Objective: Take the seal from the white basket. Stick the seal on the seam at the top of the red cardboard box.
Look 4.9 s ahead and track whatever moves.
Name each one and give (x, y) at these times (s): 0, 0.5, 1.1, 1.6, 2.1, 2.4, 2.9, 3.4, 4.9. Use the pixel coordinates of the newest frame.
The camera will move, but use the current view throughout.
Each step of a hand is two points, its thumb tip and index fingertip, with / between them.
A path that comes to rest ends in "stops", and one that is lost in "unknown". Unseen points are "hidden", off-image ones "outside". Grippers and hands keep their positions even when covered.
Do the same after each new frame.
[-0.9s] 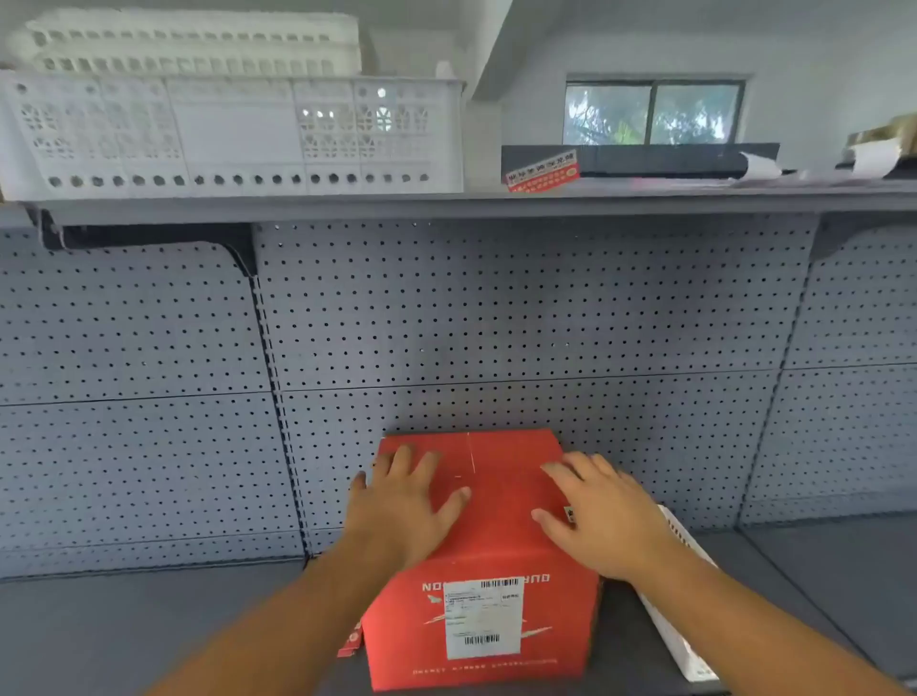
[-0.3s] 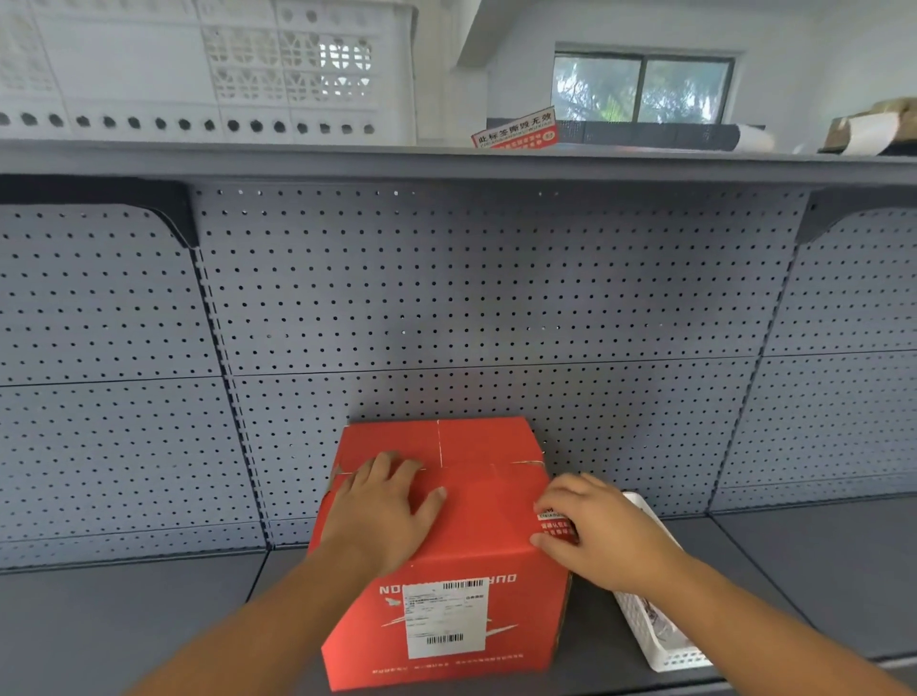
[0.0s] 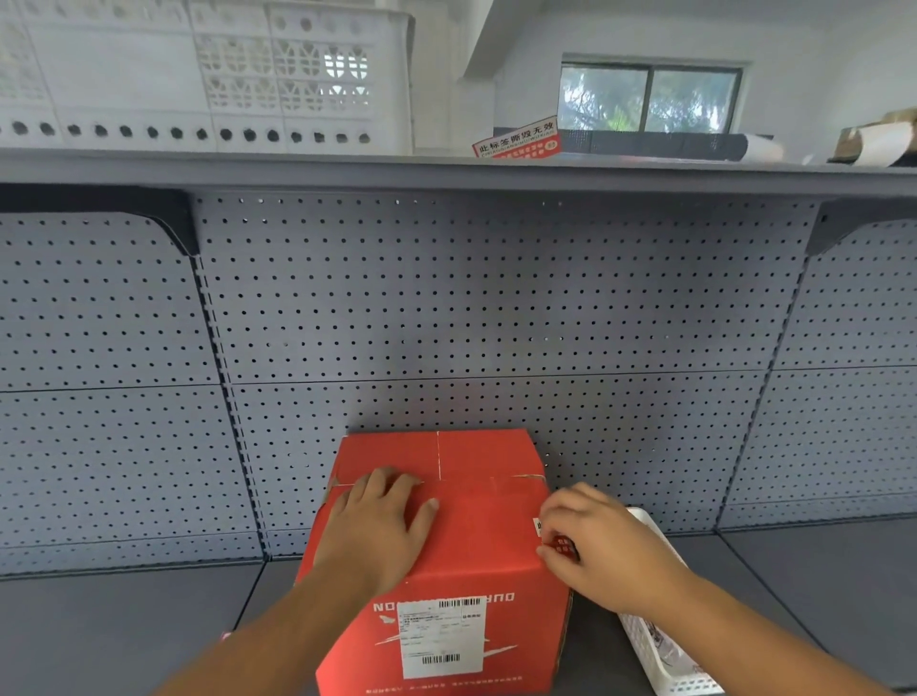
red and white seal sticker: (556, 540) (550, 533) (582, 530) (597, 546) (645, 536) (554, 475) (453, 448) (443, 448) (441, 478)
left hand: (433, 496)/(422, 479) (430, 498)/(420, 480) (430, 500)/(420, 481) (427, 500)/(419, 482) (429, 500)/(421, 481) (440, 494)/(439, 476) (434, 443)/(445, 461) (416, 437)/(425, 451) (409, 472)/(422, 464)
right hand: (538, 547)/(548, 546) (547, 542)/(558, 554) (600, 532)/(609, 553) (629, 555)/(633, 572) (648, 520)/(662, 555) (561, 475)/(561, 497) (443, 464)/(443, 465) (470, 441)/(472, 466) (474, 466)/(472, 460)

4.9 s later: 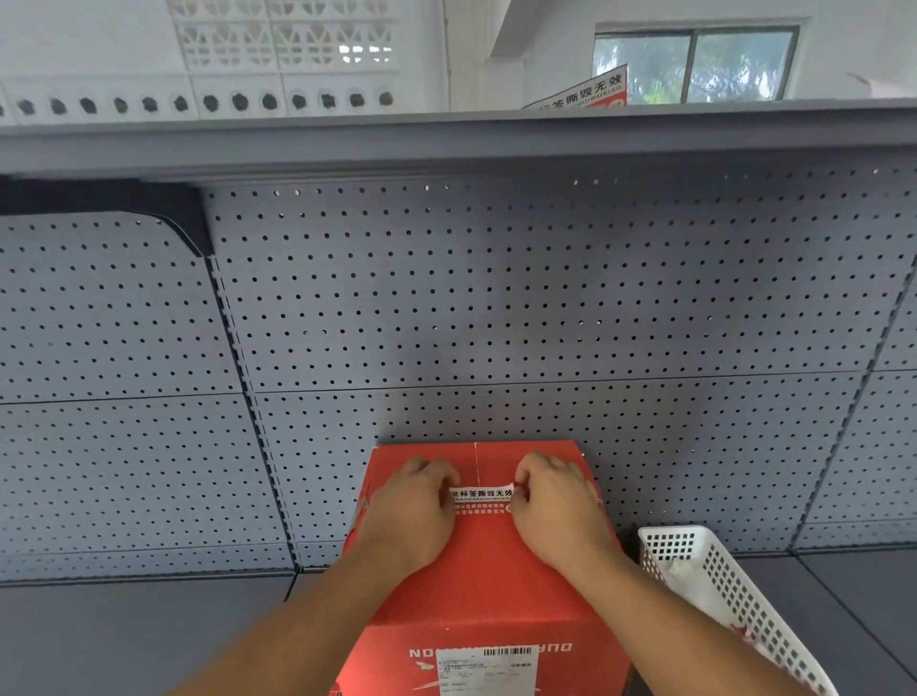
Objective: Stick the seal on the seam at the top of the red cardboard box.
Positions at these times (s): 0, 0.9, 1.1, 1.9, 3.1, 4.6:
left hand: (444, 493)/(459, 483) (450, 513)/(454, 481) (458, 511)/(455, 477) (464, 533)/(456, 480) (476, 554)/(450, 504) (544, 680)/(523, 606)
right hand: (518, 487)/(516, 480) (503, 513)/(514, 472) (503, 516)/(504, 473) (518, 526)/(511, 500) (525, 537)/(513, 508) (611, 674)/(595, 609)

